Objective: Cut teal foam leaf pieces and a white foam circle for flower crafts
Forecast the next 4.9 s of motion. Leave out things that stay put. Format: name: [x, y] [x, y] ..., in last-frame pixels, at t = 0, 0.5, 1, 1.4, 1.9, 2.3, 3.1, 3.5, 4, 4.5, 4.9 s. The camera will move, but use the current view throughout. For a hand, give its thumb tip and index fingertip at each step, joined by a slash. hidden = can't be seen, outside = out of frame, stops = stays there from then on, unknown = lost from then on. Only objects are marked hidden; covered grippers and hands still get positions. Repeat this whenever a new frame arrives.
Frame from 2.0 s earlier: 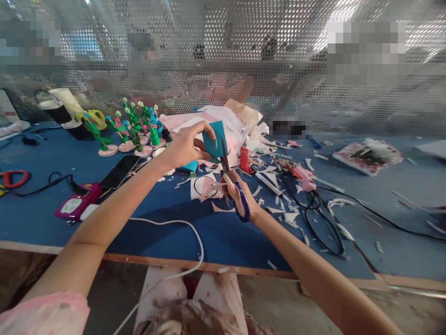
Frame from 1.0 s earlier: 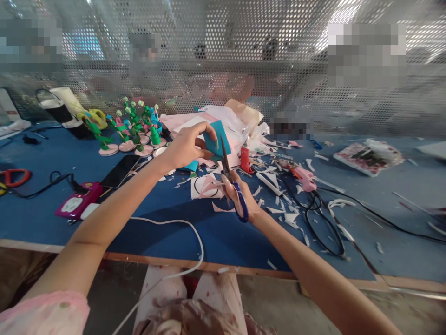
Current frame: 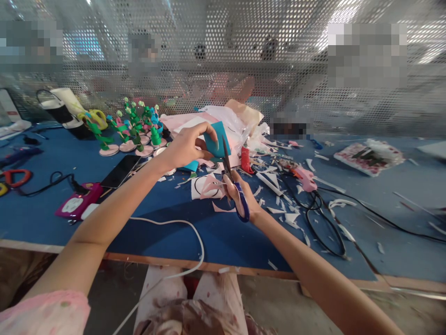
purple-handled scissors: [232, 181] [233, 182] [234, 183] [234, 183] [234, 183] [234, 183] [233, 183] [235, 182] [236, 181] [235, 179] [254, 166]
folded teal foam sheet: [217, 140] [218, 139] [219, 140] [220, 140] [220, 140] [220, 141] [220, 142] [222, 151] [224, 155] [224, 155] [210, 149]
narrow teal foam strip: hidden hidden hidden hidden hidden hidden hidden hidden [234, 153] [234, 153] [214, 173]
left hand: [218, 155]/[214, 142] [219, 156]/[216, 143] [221, 156]/[216, 144] [221, 157]/[217, 143] [220, 156]/[217, 143] [221, 157]/[216, 144] [221, 157]/[216, 145] [223, 166]/[222, 153] [222, 170]/[224, 158] [222, 169]/[224, 158] [207, 161]/[212, 148]
right hand: [221, 180]/[224, 184] [222, 180]/[227, 186] [223, 180]/[227, 186] [224, 179]/[225, 186] [224, 182]/[223, 186] [223, 181]/[225, 188] [223, 180]/[226, 190] [226, 179]/[222, 185] [229, 176]/[224, 187] [225, 175]/[221, 185] [244, 166]/[245, 174]

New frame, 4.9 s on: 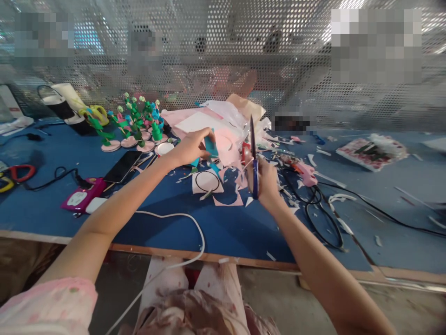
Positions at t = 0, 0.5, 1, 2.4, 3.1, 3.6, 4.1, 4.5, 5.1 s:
purple-handled scissors: [254, 160] [259, 169] [262, 165] stops
folded teal foam sheet: [210, 144] [194, 144] stops
narrow teal foam strip: [215, 168] [221, 174] [228, 158] [254, 159] [233, 175] [218, 136] [242, 148] [239, 153] [229, 143]
left hand: [208, 156]/[213, 144] [214, 174]/[229, 166] [228, 158]/[220, 157] [223, 162]/[230, 132] [233, 169]/[235, 170] [213, 135]/[211, 134] [234, 157]/[226, 159] [231, 153]/[220, 160] [225, 145]/[214, 154]
right hand: [244, 161]/[245, 169] [256, 161]/[263, 159] [227, 167]/[232, 160] [232, 153]/[235, 154] [224, 158]/[234, 165] [228, 148]/[215, 164] [240, 144]/[239, 154] [230, 151]/[239, 161] [235, 148]/[236, 154]

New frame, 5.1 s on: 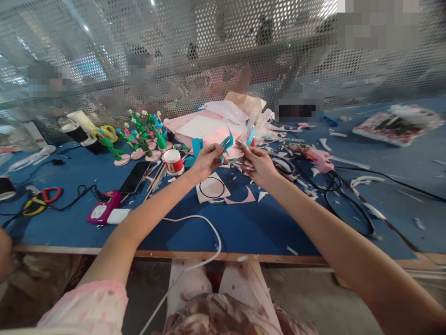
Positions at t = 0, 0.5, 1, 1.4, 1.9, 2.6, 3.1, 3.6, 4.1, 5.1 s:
narrow teal foam strip: [231, 141] [240, 147] [243, 153] [244, 152] [238, 155] [237, 157] [234, 157] [233, 159] [228, 157] [234, 151]
left hand: [228, 143]/[219, 154] [233, 150]/[222, 158] [229, 151]/[223, 154] [234, 156]/[234, 149] [228, 150]/[222, 150] [228, 149]/[222, 145] [231, 165]/[225, 146] [232, 170]/[230, 149] [229, 164]/[224, 149] [229, 154]/[222, 155]
right hand: [238, 145]/[240, 151] [229, 155]/[230, 156] [232, 152]/[237, 156] [233, 154]/[239, 152] [228, 158]/[233, 156] [228, 158]/[231, 164] unknown

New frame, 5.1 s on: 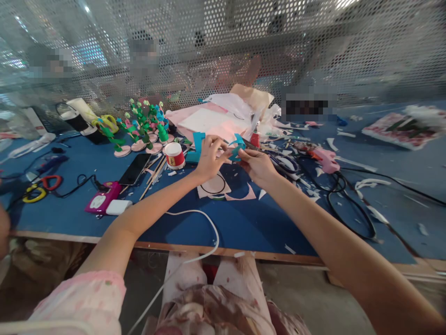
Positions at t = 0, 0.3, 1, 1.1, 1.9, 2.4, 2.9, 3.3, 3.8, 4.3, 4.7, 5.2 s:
narrow teal foam strip: [238, 146] [238, 145] [234, 148] [232, 151] [243, 167] [242, 157] [247, 153] [247, 150] [236, 155] [227, 153] [224, 149] [235, 158]
left hand: [232, 149]/[225, 150] [234, 155]/[229, 156] [235, 158]/[229, 158] [232, 157]/[225, 159] [238, 163]/[230, 165] [238, 162]/[231, 164] [238, 161]/[230, 164] [234, 155]/[227, 159] [236, 163]/[224, 137] [229, 155]/[225, 147] [226, 151]/[219, 141] [236, 166]/[227, 149]
right hand: [235, 150]/[237, 153] [233, 151]/[236, 152] [229, 152]/[235, 156] [242, 141]/[239, 154] [236, 152]/[236, 156] [243, 142]/[246, 144] [258, 134]/[260, 142] [270, 131]/[269, 140] [246, 138]/[252, 145] [239, 146]/[243, 151] [228, 156]/[235, 156] [237, 147]/[240, 149]

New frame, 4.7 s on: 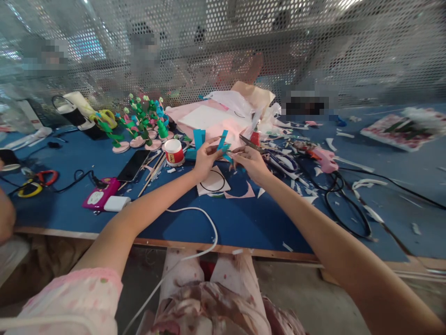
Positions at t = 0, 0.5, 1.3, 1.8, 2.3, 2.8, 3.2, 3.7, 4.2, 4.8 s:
narrow teal foam strip: [224, 147] [235, 156] [237, 162] [240, 165] [240, 170] [240, 170] [239, 170] [239, 169] [238, 167] [227, 154]
left hand: [227, 149]/[220, 139] [236, 164]/[227, 147] [238, 168]/[231, 151] [239, 170]/[234, 154] [239, 170]/[235, 154] [240, 171]/[235, 154] [239, 172]/[234, 155] [239, 171]/[234, 154] [239, 169]/[236, 157] [231, 151]/[226, 148]
right hand: [229, 154]/[235, 154] [238, 145]/[241, 147] [232, 152]/[242, 157] [235, 149]/[246, 157] [227, 156]/[230, 152] [229, 156]/[232, 152] [229, 156]/[235, 150] [231, 157]/[231, 151] [230, 149]/[234, 148] [228, 164]/[236, 168]

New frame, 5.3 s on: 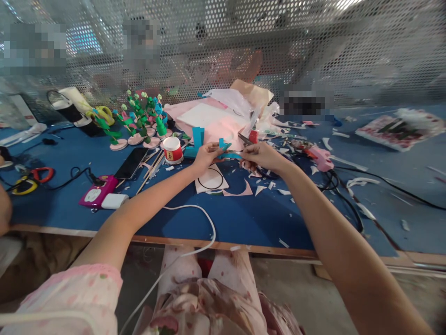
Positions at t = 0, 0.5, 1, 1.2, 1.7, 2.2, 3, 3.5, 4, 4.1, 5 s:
left hand: [228, 147]/[224, 146] [230, 164]/[231, 143] [231, 152]/[227, 148] [231, 155]/[227, 150] [230, 152]/[227, 150] [231, 157]/[230, 147] [230, 153]/[226, 150] [223, 148]/[224, 141] [228, 154]/[226, 140] [229, 156]/[227, 143] [223, 146]/[221, 143]
right hand: [234, 156]/[241, 165] [233, 154]/[242, 163] [235, 156]/[244, 164] [238, 150]/[247, 156] [239, 151]/[243, 155] [240, 151]/[240, 156] [238, 154]/[240, 159] [238, 153]/[239, 157] [240, 152]/[240, 156] [240, 152]/[241, 156] [233, 148]/[235, 154]

